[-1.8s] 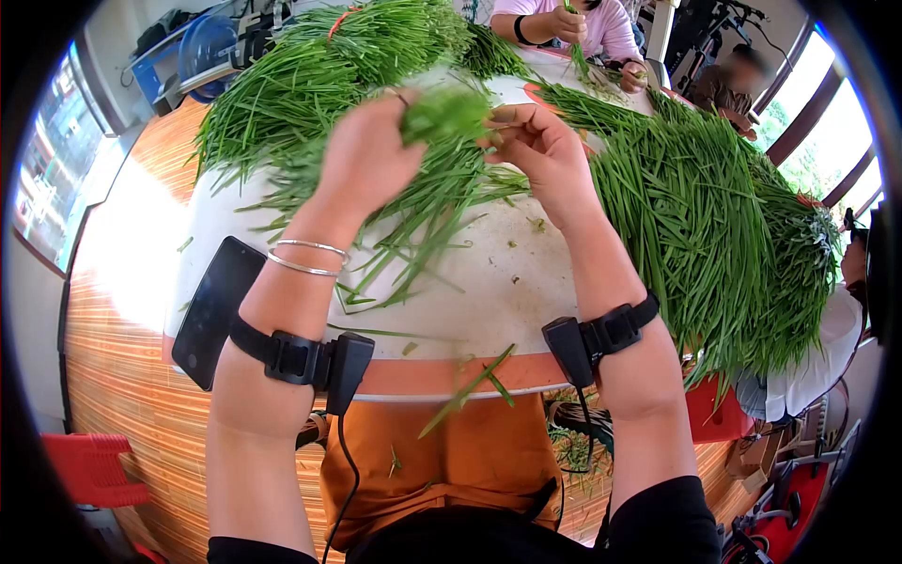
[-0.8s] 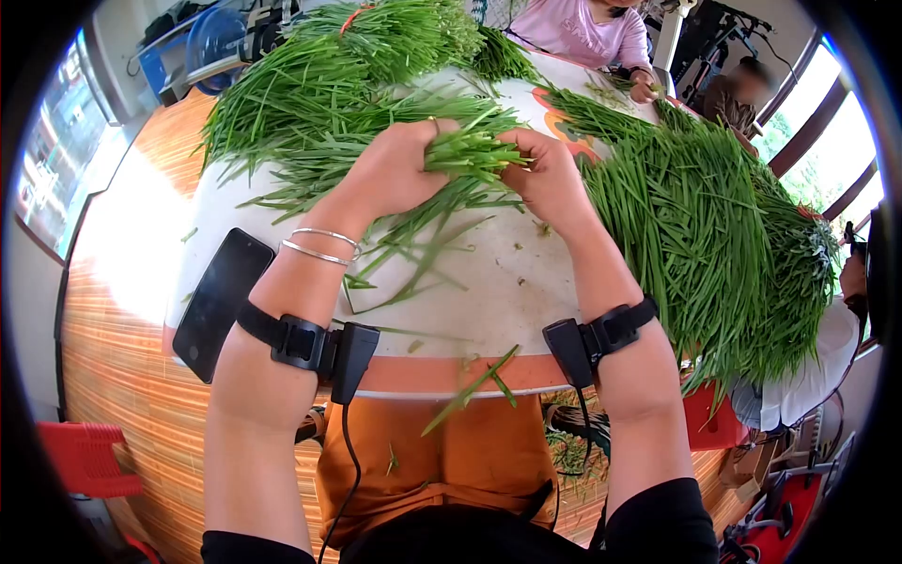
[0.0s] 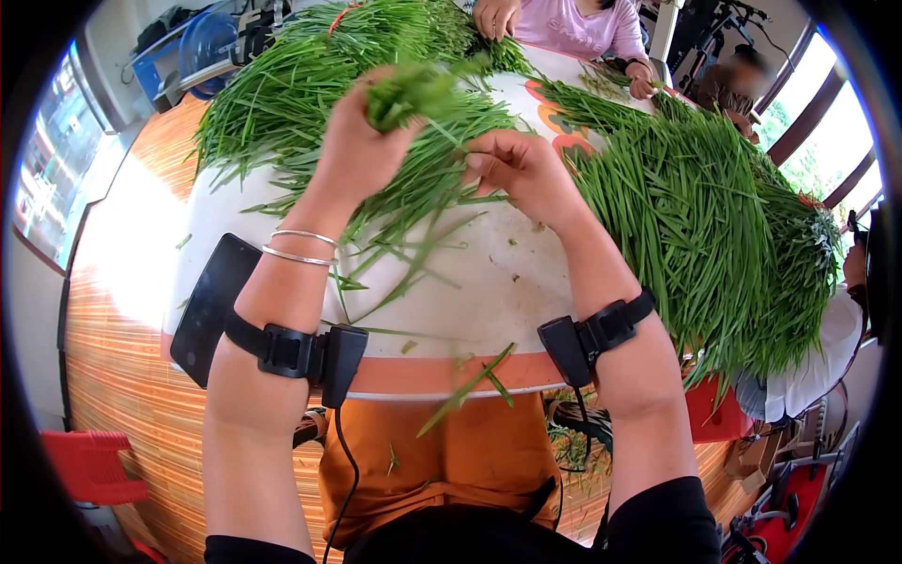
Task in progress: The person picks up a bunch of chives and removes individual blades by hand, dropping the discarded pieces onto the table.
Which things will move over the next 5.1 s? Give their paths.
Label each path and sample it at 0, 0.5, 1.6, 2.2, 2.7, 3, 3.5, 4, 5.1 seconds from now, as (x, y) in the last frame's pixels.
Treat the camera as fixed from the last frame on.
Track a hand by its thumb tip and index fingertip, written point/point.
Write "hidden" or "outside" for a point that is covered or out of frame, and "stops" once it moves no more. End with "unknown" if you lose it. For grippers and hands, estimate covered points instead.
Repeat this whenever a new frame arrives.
bunch of green chives: (395, 99) (358, 86) (369, 91) (372, 93) (380, 95) (381, 97) (383, 100) (387, 101) (340, 101)
left hand: (420, 106)/(421, 85) (364, 86)/(360, 63) (379, 95)/(370, 68) (385, 98)/(377, 75) (392, 102)/(383, 76) (391, 104)/(383, 78) (391, 101)/(385, 82) (394, 103)/(386, 81) (371, 48)/(375, 64)
right hand: (471, 157)/(461, 159) (495, 175)/(496, 164) (552, 100)/(546, 97) (519, 142)/(516, 134) (498, 153)/(489, 126) (506, 158)/(499, 142) (531, 112)/(521, 100) (539, 100)/(521, 116) (478, 144)/(467, 156)

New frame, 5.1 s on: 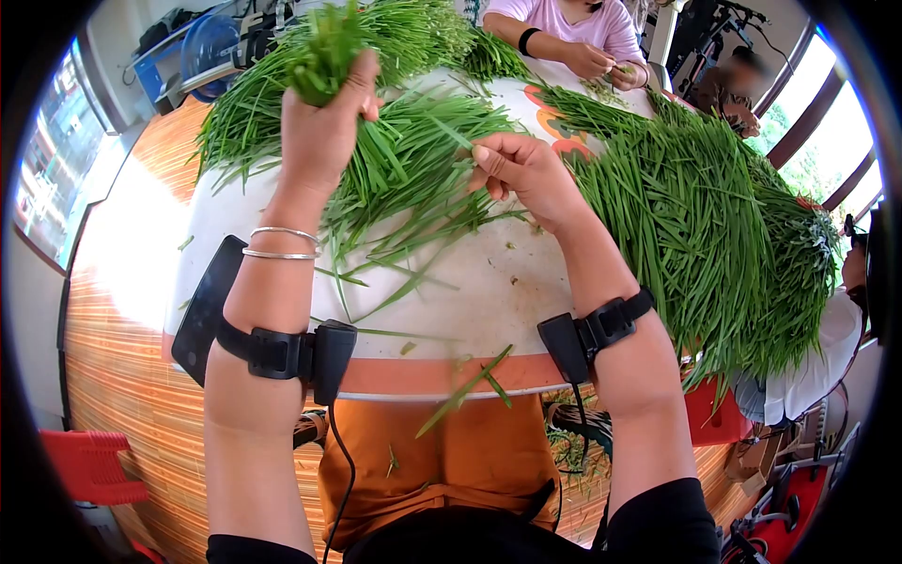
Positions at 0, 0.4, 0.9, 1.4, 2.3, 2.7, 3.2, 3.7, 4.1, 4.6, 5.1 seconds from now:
bunch of green chives: (342, 106) (433, 135) (358, 96) (415, 126) (430, 138) (429, 135) (433, 139) (402, 111) (391, 105) (407, 116) (410, 120)
left hand: (372, 54)/(377, 69) (468, 154)/(462, 134) (368, 82)/(363, 53) (418, 136)/(417, 115) (440, 150)/(440, 126) (443, 152)/(440, 125) (445, 156)/(441, 131) (425, 119)/(422, 107) (418, 109)/(411, 100) (430, 128)/(422, 114) (436, 129)/(420, 133)
right hand: (477, 148)/(466, 161) (471, 148)/(459, 165) (527, 130)/(530, 140) (499, 135)/(496, 138) (484, 141)/(485, 132) (503, 121)/(499, 129) (487, 142)/(478, 140) (495, 146)/(488, 140) (457, 189)/(451, 178) (480, 149)/(468, 117) (463, 181)/(444, 161)

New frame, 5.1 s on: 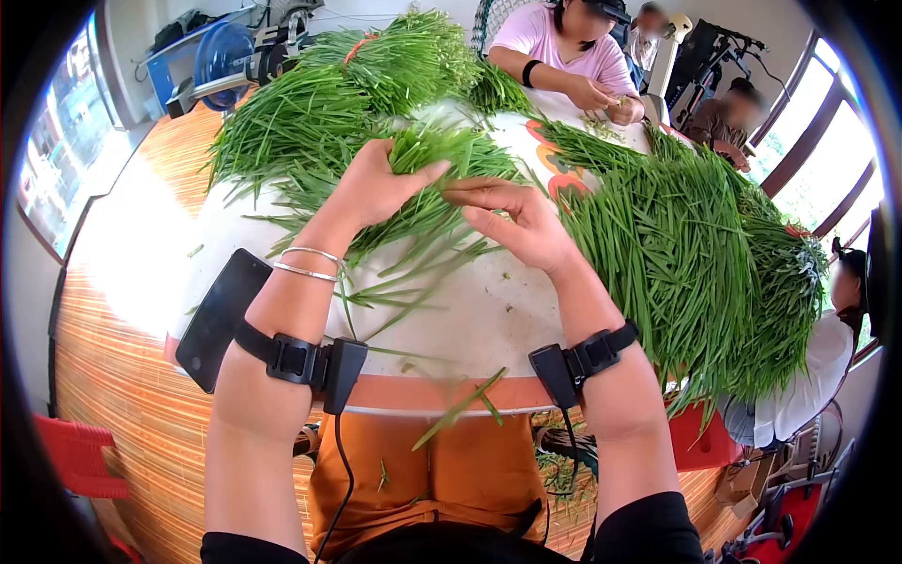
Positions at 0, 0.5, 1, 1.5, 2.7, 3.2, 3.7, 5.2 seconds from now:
bunch of green chives: (420, 154) (428, 170) (442, 190) (442, 186) (401, 146) (405, 143) (401, 141) (298, 112)
left hand: (444, 165)/(428, 167) (440, 188)/(428, 179) (445, 213)/(441, 181) (434, 200)/(435, 175) (397, 138)/(398, 111) (402, 146)/(404, 110) (418, 144)/(410, 131) (315, 80)/(317, 88)
right hand: (467, 215)/(451, 195) (474, 200)/(472, 195) (482, 210)/(476, 203) (489, 193)/(485, 194) (478, 209)/(477, 199) (468, 237)/(465, 226) (507, 162)/(502, 163) (478, 227)/(459, 210)

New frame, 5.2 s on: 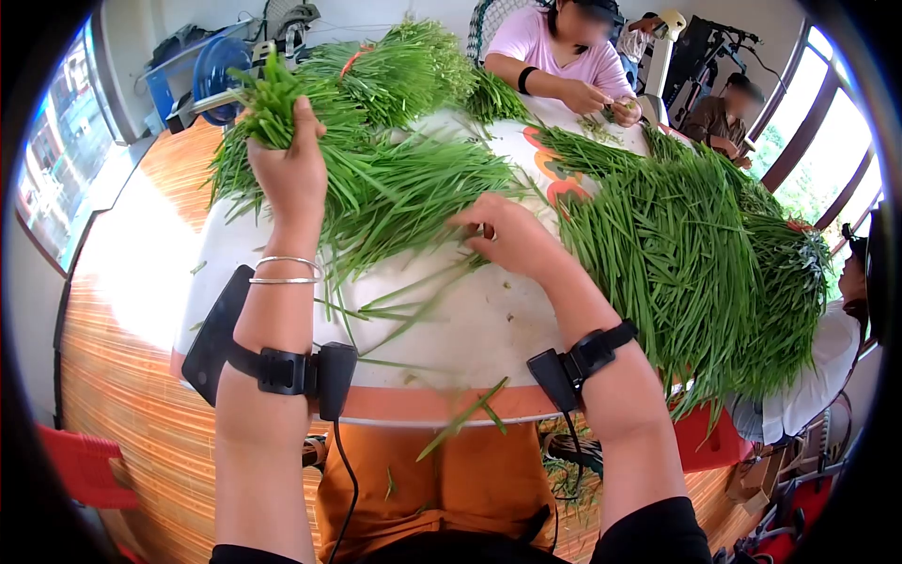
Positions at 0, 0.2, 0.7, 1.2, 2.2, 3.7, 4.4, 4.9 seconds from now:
bunch of green chives: (293, 130) (327, 127) (374, 138) (368, 141) (370, 141) (390, 145) (423, 174) (362, 125)
left hand: (308, 97)/(311, 105) (352, 110)/(344, 112) (389, 143)/(388, 98) (381, 142)/(382, 123) (399, 139)/(387, 129) (396, 149)/(387, 125) (447, 187)/(443, 165) (386, 127)/(369, 103)
right hand: (477, 238)/(457, 221) (479, 229)/(473, 220) (554, 149)/(551, 146) (556, 151)/(562, 137) (500, 231)/(506, 224) (484, 222)/(489, 216) (462, 219)/(471, 216) (463, 249)/(465, 240)

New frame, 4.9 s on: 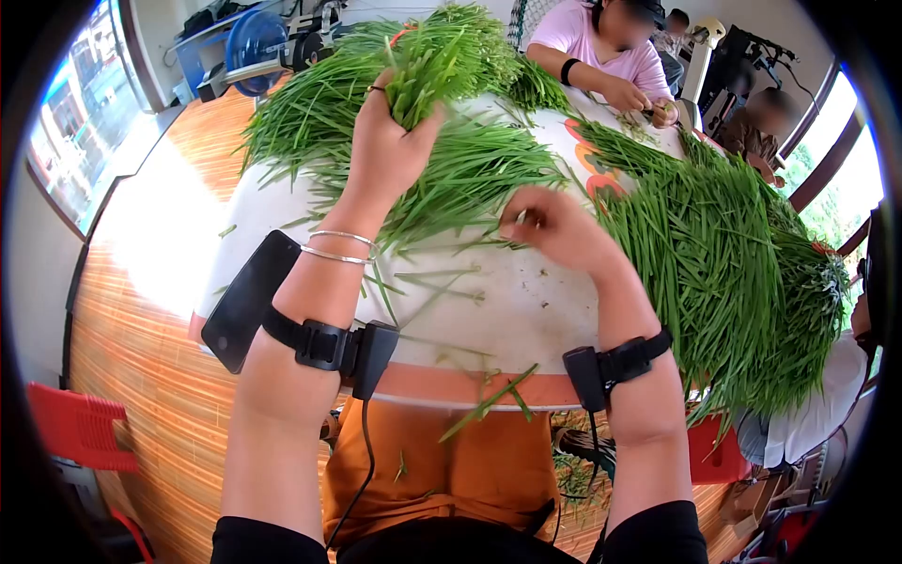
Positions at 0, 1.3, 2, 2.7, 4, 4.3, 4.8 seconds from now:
bunch of green chives: (416, 97) (383, 102) (473, 148) (389, 132) (495, 153) (488, 150) (399, 125)
left hand: (441, 102)/(424, 76) (411, 74)/(405, 87) (493, 164)/(487, 156) (387, 83)/(383, 75) (521, 181)/(505, 152) (515, 167)/(499, 150) (428, 75)/(412, 76)
right hand: (506, 232)/(508, 223) (509, 212)/(509, 207) (516, 186)/(507, 175) (533, 193)/(533, 186) (536, 167)/(540, 150) (559, 157)/(558, 140) (541, 203)/(539, 198)

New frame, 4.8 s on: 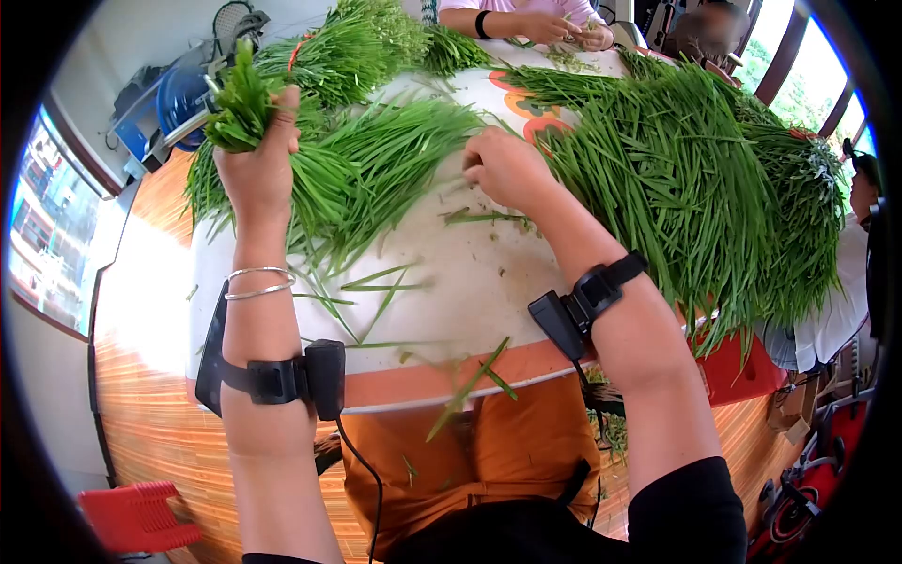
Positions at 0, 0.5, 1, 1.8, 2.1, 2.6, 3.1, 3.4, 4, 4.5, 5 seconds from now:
bunch of green chives: (285, 145) (343, 147) (388, 147) (380, 148) (392, 160) (265, 156) (228, 161) (228, 159) (364, 140) (392, 145) (322, 118)
left hand: (293, 87)/(283, 94) (387, 130)/(380, 124) (420, 159)/(410, 131) (426, 158)/(408, 124) (428, 168)/(418, 140) (215, 107)/(232, 93) (178, 115)/(190, 123) (179, 109)/(183, 116) (391, 138)/(374, 123) (415, 159)/(408, 136) (350, 115)/(341, 109)
right hand: (473, 167)/(470, 162) (456, 117)/(446, 127) (487, 95)/(471, 107) (434, 134)/(424, 132) (426, 149)/(419, 148) (415, 190)/(413, 187) (396, 297)/(380, 282) (486, 162)/(490, 158) (453, 126)/(452, 117) (443, 142)/(435, 130) (509, 164)/(527, 159)

